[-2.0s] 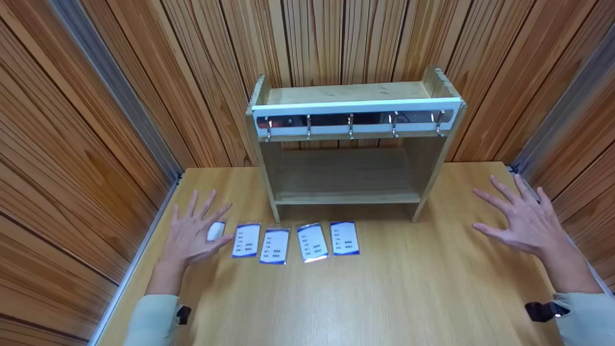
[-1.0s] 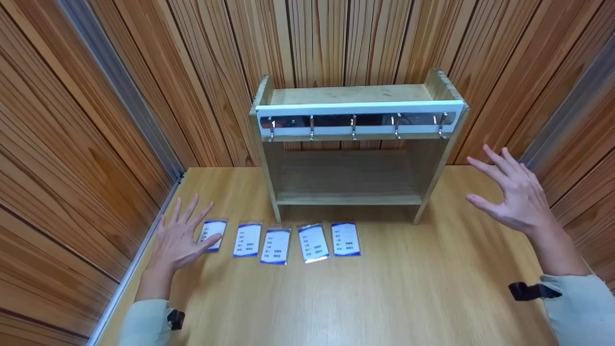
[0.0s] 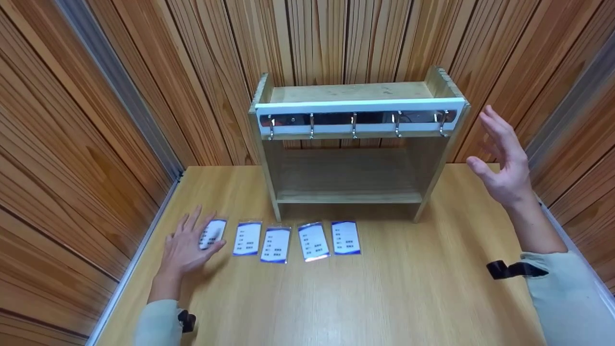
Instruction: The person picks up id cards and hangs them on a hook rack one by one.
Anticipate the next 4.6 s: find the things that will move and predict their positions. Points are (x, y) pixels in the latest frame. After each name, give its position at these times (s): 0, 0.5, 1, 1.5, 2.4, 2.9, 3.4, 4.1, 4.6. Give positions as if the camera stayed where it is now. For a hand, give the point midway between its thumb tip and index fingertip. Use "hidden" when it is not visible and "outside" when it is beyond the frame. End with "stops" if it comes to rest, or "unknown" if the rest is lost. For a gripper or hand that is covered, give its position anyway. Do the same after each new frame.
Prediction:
blue and white ID card: (212, 234) (212, 234) (214, 234) (213, 235) (212, 234) (215, 234) (216, 233) (215, 226) (213, 221)
left hand: (224, 227) (227, 231) (229, 235) (227, 237) (223, 242) (222, 237) (221, 234) (223, 224) (219, 217)
right hand: (481, 139) (474, 130) (469, 124) (464, 124) (458, 125) (462, 118) stops

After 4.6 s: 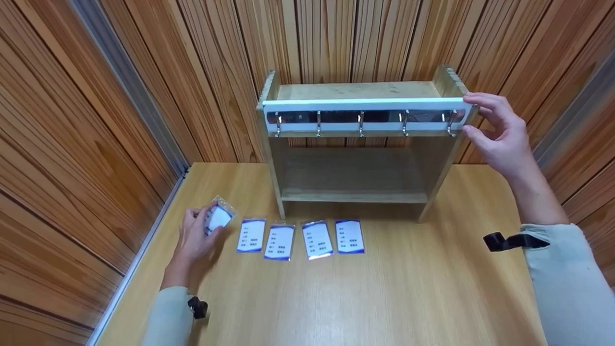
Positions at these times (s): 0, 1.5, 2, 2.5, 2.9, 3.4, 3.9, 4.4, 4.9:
blue and white ID card: (218, 217) (230, 206) (239, 203) (248, 197) (254, 192) (261, 183) (267, 173) (270, 162) (274, 159)
left hand: (224, 213) (237, 202) (245, 197) (254, 189) (260, 184) (268, 174) (273, 163) (277, 154) (283, 147)

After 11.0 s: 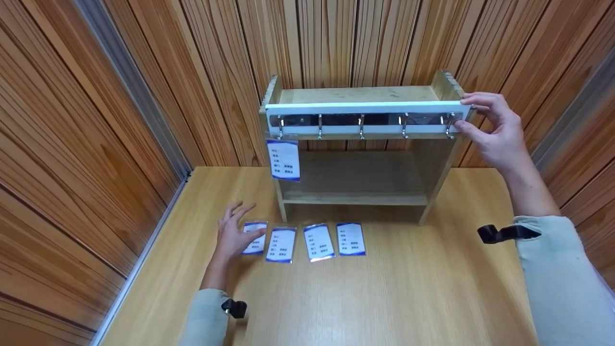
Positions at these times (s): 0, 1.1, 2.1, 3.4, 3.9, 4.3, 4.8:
blue and white ID card: (254, 238) (254, 238) (257, 236) (255, 226) (259, 226) (262, 228) (275, 225)
left hand: (263, 216) (266, 228) (264, 232) (265, 225) (268, 224) (270, 223) (281, 221)

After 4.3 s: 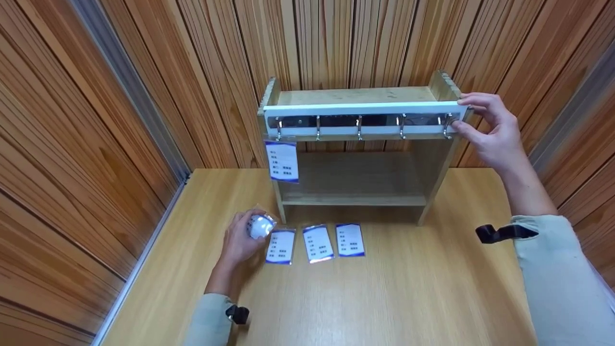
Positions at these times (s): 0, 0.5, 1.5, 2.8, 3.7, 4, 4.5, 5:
blue and white ID card: (260, 227) (272, 222) (298, 210) (318, 195) (319, 170) (317, 166) stops
left hand: (270, 224) (280, 222) (307, 210) (326, 188) (325, 162) (324, 156) stops

